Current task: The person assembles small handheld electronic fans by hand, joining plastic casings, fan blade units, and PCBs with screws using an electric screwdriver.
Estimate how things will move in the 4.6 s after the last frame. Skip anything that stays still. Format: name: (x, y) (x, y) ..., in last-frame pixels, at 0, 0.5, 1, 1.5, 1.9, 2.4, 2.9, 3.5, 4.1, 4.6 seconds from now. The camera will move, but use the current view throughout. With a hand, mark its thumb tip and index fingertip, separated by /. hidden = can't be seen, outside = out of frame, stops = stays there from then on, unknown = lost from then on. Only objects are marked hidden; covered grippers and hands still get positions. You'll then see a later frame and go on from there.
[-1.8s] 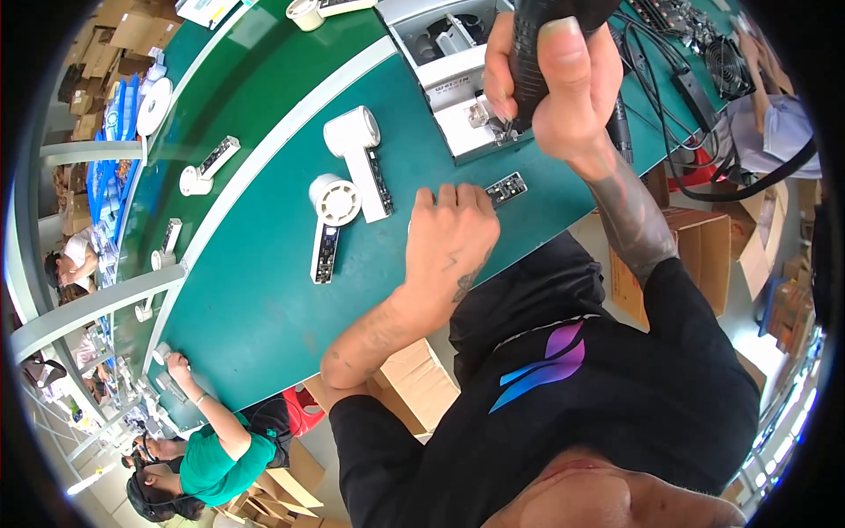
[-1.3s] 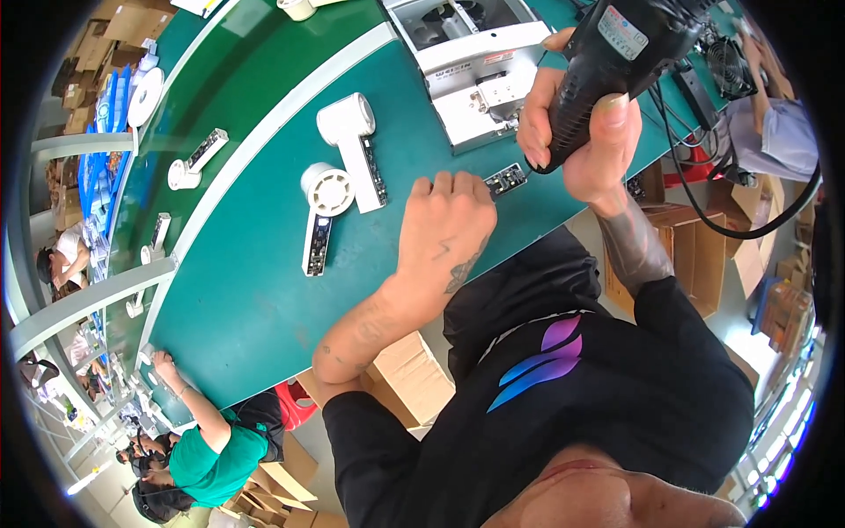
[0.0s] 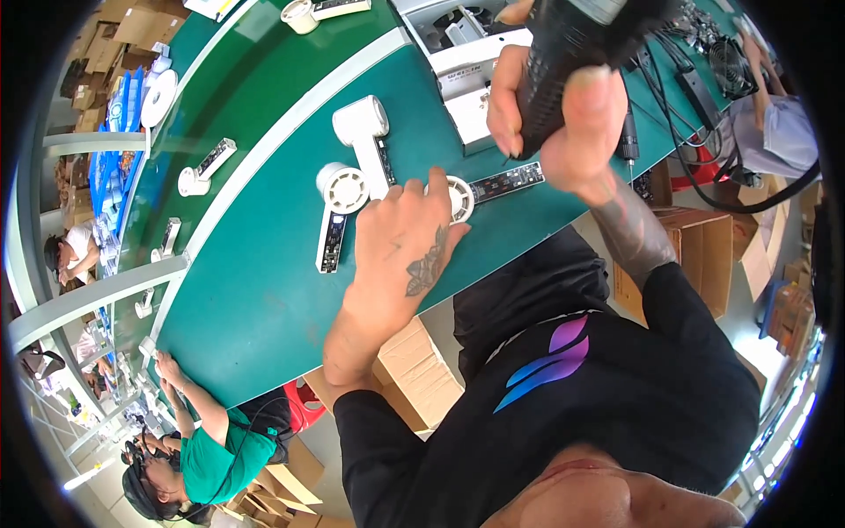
black corded electric screwdriver: (568, 46) (487, 64) (497, 63) (510, 84) (618, 44) (576, 76) (559, 116) (678, 154) (644, 155) (628, 27)
white handheld fan with exposed circuit board: (486, 190) (476, 193) (477, 192) (479, 197) (495, 192) (489, 195) (479, 204) (314, 145) (295, 36) (257, 122)
white handheld fan with exposed circuit board: (205, 169) (205, 169) (205, 169) (205, 169) (205, 169) (205, 169) (205, 169) (205, 169) (205, 169) (417, 171)
left hand: (458, 229)/(436, 178) (458, 227)/(438, 189) (456, 229)/(438, 184) (461, 229)/(444, 193) (469, 234)/(447, 191) (470, 235)/(451, 190) (469, 232)/(449, 209) (317, 187)/(270, 161) (286, 54)/(281, 24) (359, 227)/(350, 180)
right hand: (604, 81)/(495, 20) (500, 94)/(428, 56) (517, 89)/(439, 51) (478, 155)/(438, 66) (699, 38)/outside (583, 96)/(506, 47) (554, 196)/(480, 99) (734, 163)/(682, 89) (669, 143)/(620, 130) (726, 45)/outside

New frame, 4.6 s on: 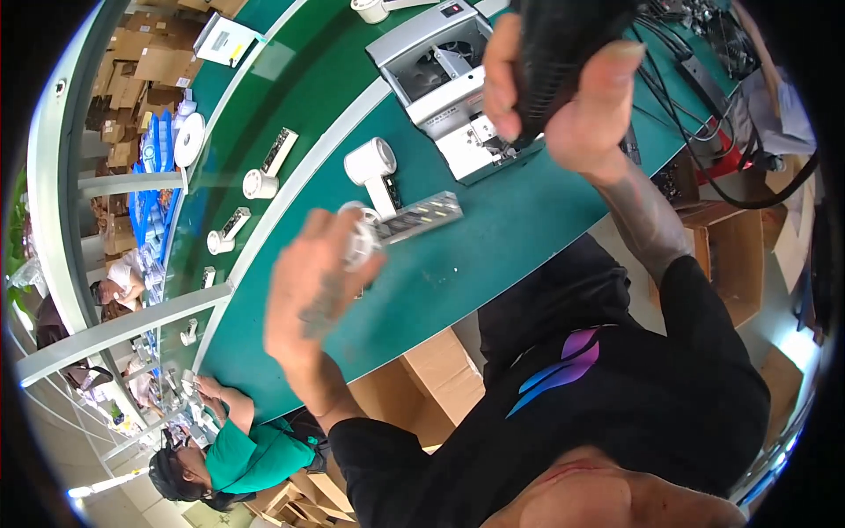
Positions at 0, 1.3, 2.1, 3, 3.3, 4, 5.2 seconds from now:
black corded electric screwdriver: (561, 50) hidden (616, 159) (504, 196) (660, 185) (618, 219) (666, 254)
white handheld fan with exposed circuit board: (393, 226) (495, 216) (487, 219) (489, 232) (487, 219) (490, 215) (500, 228)
left hand: (372, 262)/(359, 221) (486, 232)/(479, 218) (474, 235)/(465, 219) (467, 252)/(469, 232) (463, 232)/(462, 219) (471, 224)/(469, 211) (477, 250)/(478, 240)
right hand: (658, 41)/outside outside (654, 151)/(576, 135) (519, 232)/(522, 185) (601, 201)/(603, 171) (597, 233)/(624, 164) (679, 254)/(655, 231)

